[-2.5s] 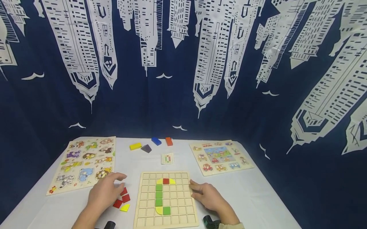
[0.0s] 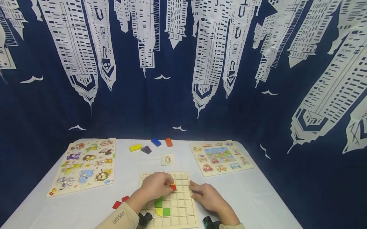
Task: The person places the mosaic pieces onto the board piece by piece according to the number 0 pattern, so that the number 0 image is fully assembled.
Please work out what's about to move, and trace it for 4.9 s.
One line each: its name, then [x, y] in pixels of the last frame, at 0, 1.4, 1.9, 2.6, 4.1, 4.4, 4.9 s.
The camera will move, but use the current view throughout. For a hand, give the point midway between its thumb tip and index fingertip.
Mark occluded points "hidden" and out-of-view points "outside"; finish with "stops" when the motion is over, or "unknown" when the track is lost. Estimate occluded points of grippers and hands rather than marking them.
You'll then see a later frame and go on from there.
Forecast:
red square mosaic tile: [125, 198] [126, 199] [126, 199] [127, 198] [128, 195] [142, 191] [172, 196]
left hand: [177, 188] [132, 198] [131, 200] [132, 200] [133, 197] [148, 193] [176, 197]

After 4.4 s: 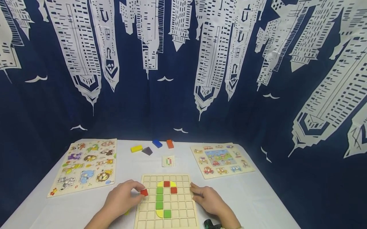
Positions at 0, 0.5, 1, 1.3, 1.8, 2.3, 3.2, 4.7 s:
red square mosaic tile: [144, 192] [173, 197] stops
red square mosaic tile: hidden [118, 206] [118, 206] [118, 206] [118, 206] [118, 205] [126, 201] [176, 205]
left hand: [149, 194] [177, 198] [179, 200] [178, 199] [132, 194] [123, 206] [131, 203] [178, 207]

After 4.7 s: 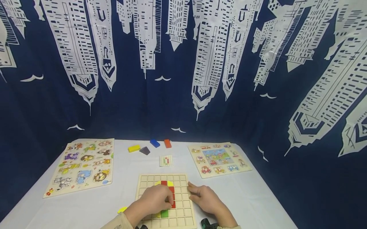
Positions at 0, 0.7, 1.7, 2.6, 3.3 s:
yellow quarter-circle mosaic tile: [122, 210] [122, 210] [124, 202] [125, 199] [154, 208]
left hand: [175, 207] [130, 193] [133, 205] [130, 201] [160, 210]

